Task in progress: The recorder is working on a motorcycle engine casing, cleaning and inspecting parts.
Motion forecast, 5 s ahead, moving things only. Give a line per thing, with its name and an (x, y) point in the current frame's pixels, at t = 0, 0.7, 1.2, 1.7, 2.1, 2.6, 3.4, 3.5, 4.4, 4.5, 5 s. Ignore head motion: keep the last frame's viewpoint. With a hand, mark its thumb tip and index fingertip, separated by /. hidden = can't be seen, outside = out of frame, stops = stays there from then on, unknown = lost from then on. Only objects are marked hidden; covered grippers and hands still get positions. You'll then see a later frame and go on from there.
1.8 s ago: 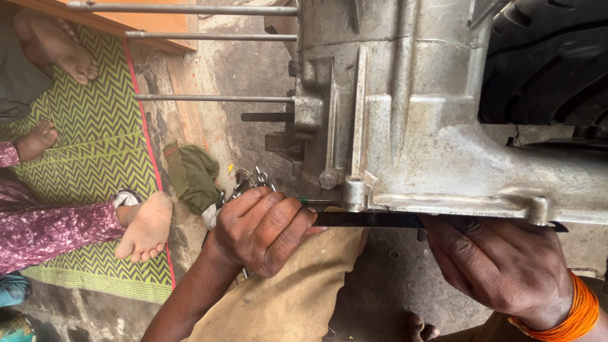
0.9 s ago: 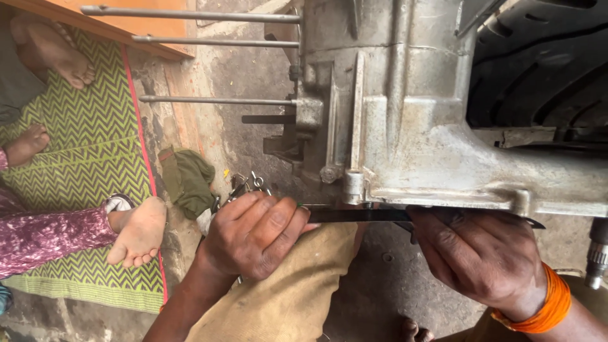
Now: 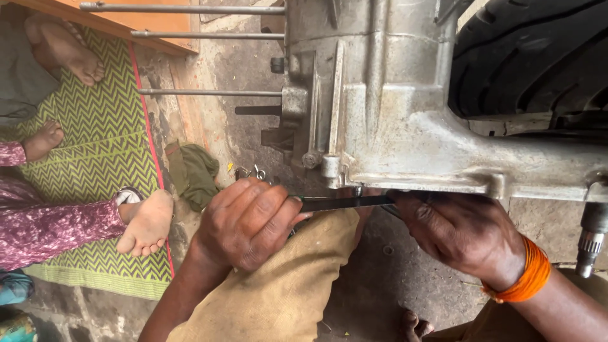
flat metal scraper blade: (372, 200) (357, 192) (372, 170) (383, 173) (384, 167) (377, 167) (391, 158) (389, 162) (376, 172) (377, 169) (381, 174)
dark timing chain: hidden hidden hidden hidden (278, 91) (276, 95) (284, 90) (285, 91) (283, 79) (283, 78) (278, 81)
left hand: (304, 213)/(293, 199) (302, 195)/(296, 184) (233, 137)/(231, 121) (286, 101)/(277, 99) (257, 106)/(257, 96) (257, 122)/(245, 121) (260, 112)/(261, 118) (256, 105)/(262, 118) (264, 92)/(267, 87) (260, 86)/(270, 86) (263, 94)/(265, 90)
right hand: (409, 217)/(400, 192) (393, 198)/(393, 185) (392, 184)/(393, 176) (393, 187)/(388, 180) (393, 181)/(387, 176) (383, 178)/(376, 167) (378, 168)/(377, 159) (376, 171)/(377, 161) (373, 166)/(376, 159) (372, 166)/(373, 161) (381, 181)/(385, 169)

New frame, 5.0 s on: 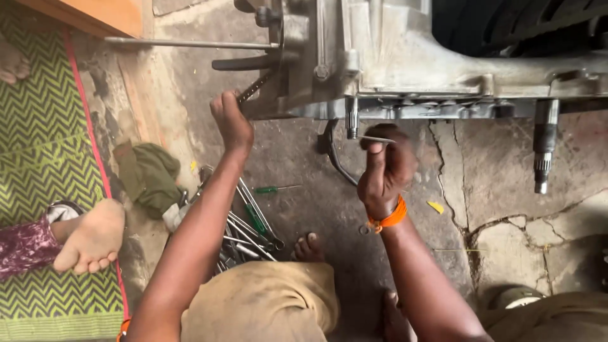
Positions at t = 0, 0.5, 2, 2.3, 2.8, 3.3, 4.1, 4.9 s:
flat metal scraper blade: (377, 139) (359, 134) (367, 140) (360, 140) (349, 139) (349, 138) (346, 132) (337, 126)
dark timing chain: (253, 88) (256, 88) (244, 92) (244, 94) (218, 95) (219, 95) (216, 82) (219, 91)
left hand: (238, 101)/(240, 97) (240, 98)/(241, 95) (224, 98)/(235, 100) (225, 98)/(232, 107) (196, 102)/(214, 104) (199, 103)/(218, 106) (194, 91)/(213, 95) (209, 100)/(216, 98)
right hand: (378, 144)/(379, 135) (372, 142)/(368, 143) (371, 150)/(380, 134) (352, 163)/(349, 148) (373, 149)/(373, 128) (372, 147)/(375, 130) (368, 144)/(366, 128) (366, 166)/(363, 151)

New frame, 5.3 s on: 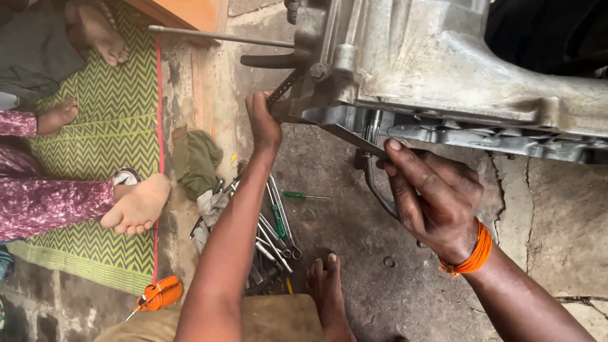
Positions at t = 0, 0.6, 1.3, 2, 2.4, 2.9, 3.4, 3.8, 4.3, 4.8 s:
flat metal scraper blade: (361, 143) (343, 152) (442, 178) (354, 146) (348, 145) (348, 149) (379, 160) (412, 175) (372, 164) (357, 162)
dark timing chain: (282, 89) (279, 89) (282, 91) (276, 90) (277, 89) (277, 89) (275, 90) (267, 94) hidden hidden
left hand: (259, 95)/(276, 96) (255, 95)/(276, 100) (272, 98)/(272, 93) (266, 95)/(275, 97) (255, 94)/(273, 97) (265, 96)/(274, 99) (258, 95)/(268, 95) (262, 101)/(265, 99) (283, 109)/(262, 97) (265, 104)/(257, 101)
right hand: (392, 167)/(392, 144) (388, 170)/(374, 153) (442, 191)/(461, 175) (380, 162)/(383, 140) (376, 163)/(378, 141) (379, 167)/(372, 142) (396, 185)/(389, 162) (425, 190)/(439, 171) (399, 174)/(403, 157) (392, 179)/(393, 155)

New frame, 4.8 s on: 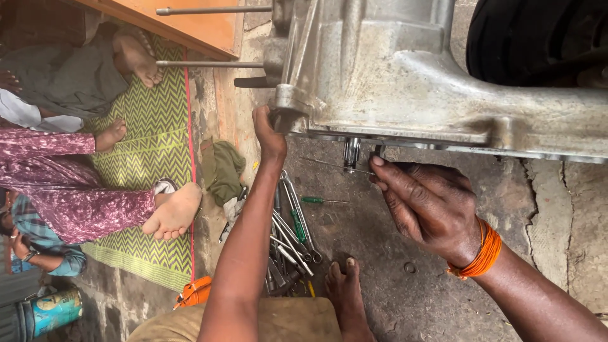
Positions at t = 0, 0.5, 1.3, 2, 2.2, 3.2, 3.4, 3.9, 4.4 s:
flat metal scraper blade: (349, 168) (345, 163) (338, 170) (394, 183) (424, 202) (350, 165) (350, 166) (354, 171) (417, 207)
dark timing chain: hidden hidden (282, 106) (293, 104) (293, 98) (291, 99) (290, 100) (289, 100) (287, 106)
left hand: (284, 112)/(277, 110) (279, 111)/(278, 107) (279, 108)/(285, 108) (282, 107)/(288, 104) (283, 108)/(289, 106) (280, 106)/(289, 107) (279, 105)/(290, 106) (281, 106)/(289, 106) (281, 114)/(284, 110)
right hand: (384, 184)/(380, 162) (381, 182)/(376, 158) (377, 179)/(372, 160) (421, 198)/(427, 185) (435, 208)/(436, 199) (378, 175)/(378, 163) (378, 174)/(377, 162) (387, 173)/(381, 161) (431, 209)/(430, 200)

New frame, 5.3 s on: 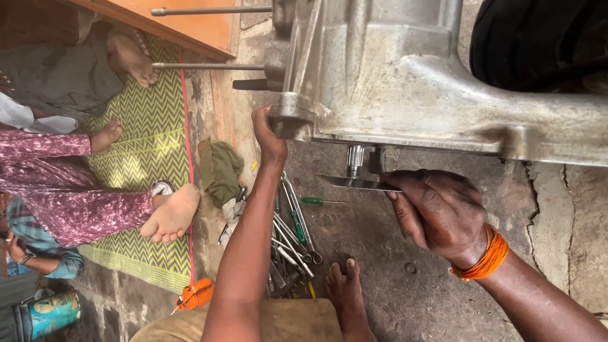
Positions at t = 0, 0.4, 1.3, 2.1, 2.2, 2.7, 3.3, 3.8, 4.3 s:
flat metal scraper blade: (365, 184) (355, 178) (341, 169) (338, 159) (342, 160) (365, 165) (363, 173) (379, 179) (381, 186)
dark timing chain: (283, 108) (282, 108) (288, 104) (296, 100) (300, 103) (304, 102) (302, 102) (298, 105) (295, 108)
left hand: (283, 116)/(277, 108) (284, 112)/(283, 109) (281, 111)/(287, 112) (289, 110)/(291, 108) (285, 110)/(293, 108) (288, 111)/(293, 106) (283, 110)/(294, 108) (283, 110)/(292, 106) (286, 114)/(287, 108)
right hand: (393, 188)/(393, 176) (384, 183)/(379, 168) (382, 193)/(378, 176) (403, 198)/(393, 171) (396, 194)/(392, 168) (392, 180)/(394, 163) (390, 180)/(391, 171) (397, 174)/(390, 166) (398, 184)/(392, 176)

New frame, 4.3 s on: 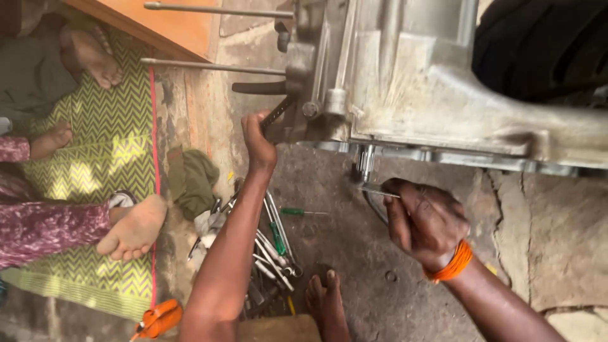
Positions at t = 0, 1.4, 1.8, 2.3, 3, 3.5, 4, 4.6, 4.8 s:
flat metal scraper blade: (380, 191) (385, 183) (385, 178) (368, 195) (370, 185) (297, 241) (386, 170) (378, 172) (381, 177)
dark timing chain: (276, 112) (266, 114) hidden hidden hidden (269, 118) (286, 114) (294, 113) (295, 114)
left hand: (267, 118)/(267, 112) (264, 118)/(264, 114) (287, 131)/(262, 116) (266, 124)/(256, 116) (277, 131)/(259, 118) (294, 129)/(272, 115) (279, 121)/(280, 119) (281, 119)/(286, 117) (282, 120)/(286, 117)
right hand: (397, 189)/(392, 180) (393, 178)/(389, 169) (392, 181)/(393, 170) (381, 190)/(381, 182) (381, 187)/(383, 181) (349, 234)/(337, 219) (405, 181)/(416, 174) (399, 183)/(408, 178) (405, 187)/(412, 181)

